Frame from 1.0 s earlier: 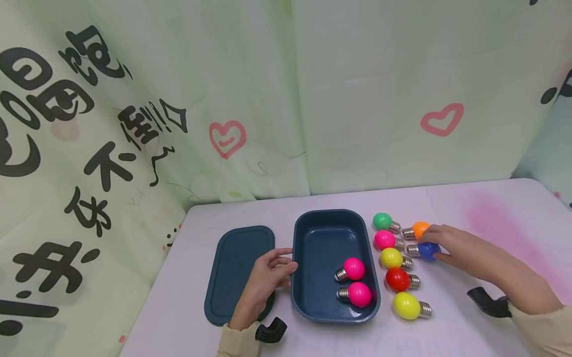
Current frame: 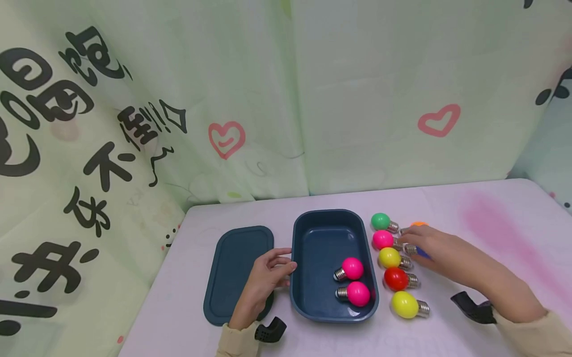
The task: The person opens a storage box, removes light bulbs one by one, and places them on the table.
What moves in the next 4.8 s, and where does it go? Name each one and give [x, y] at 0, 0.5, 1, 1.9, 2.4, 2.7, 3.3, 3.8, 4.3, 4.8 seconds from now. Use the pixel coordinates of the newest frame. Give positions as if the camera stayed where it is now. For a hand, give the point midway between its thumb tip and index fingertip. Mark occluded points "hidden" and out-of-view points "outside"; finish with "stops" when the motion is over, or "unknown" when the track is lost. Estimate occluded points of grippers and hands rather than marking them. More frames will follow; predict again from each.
pink light bulb: [349, 269] [349, 269] [349, 269] [346, 270] [345, 269] [349, 262] [365, 255] [386, 253] [405, 256] [419, 260]
right hand: [408, 253] [383, 258] [363, 262] [351, 271] [351, 269] [355, 264] [373, 259] [393, 257] [410, 259] [421, 264]

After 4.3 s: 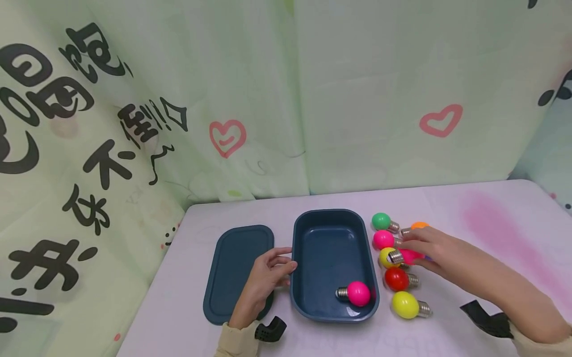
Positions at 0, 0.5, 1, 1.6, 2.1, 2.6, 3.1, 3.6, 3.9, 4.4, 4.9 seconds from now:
pink light bulb: [406, 257] [420, 260] [428, 264] [431, 270] [430, 270] [432, 269] stops
right hand: [411, 259] [422, 265] [430, 270] [433, 275] [426, 273] [393, 271] [370, 272] [356, 283] [353, 288] stops

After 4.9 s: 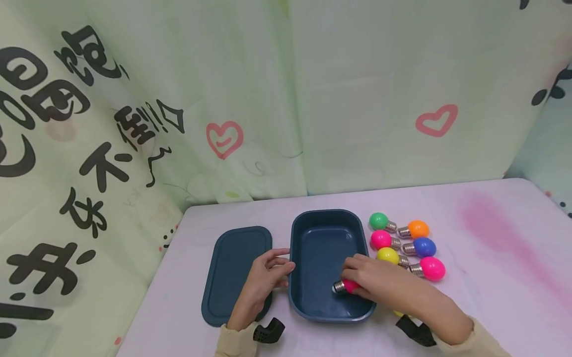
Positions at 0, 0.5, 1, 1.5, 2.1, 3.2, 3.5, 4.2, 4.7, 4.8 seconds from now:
pink light bulb: [349, 286] [354, 281] [363, 271] [378, 269] [395, 268] [425, 279] [430, 284] [433, 290] stops
right hand: [353, 289] [358, 284] [367, 275] [383, 274] [399, 276] [428, 288] [432, 291] [432, 297] stops

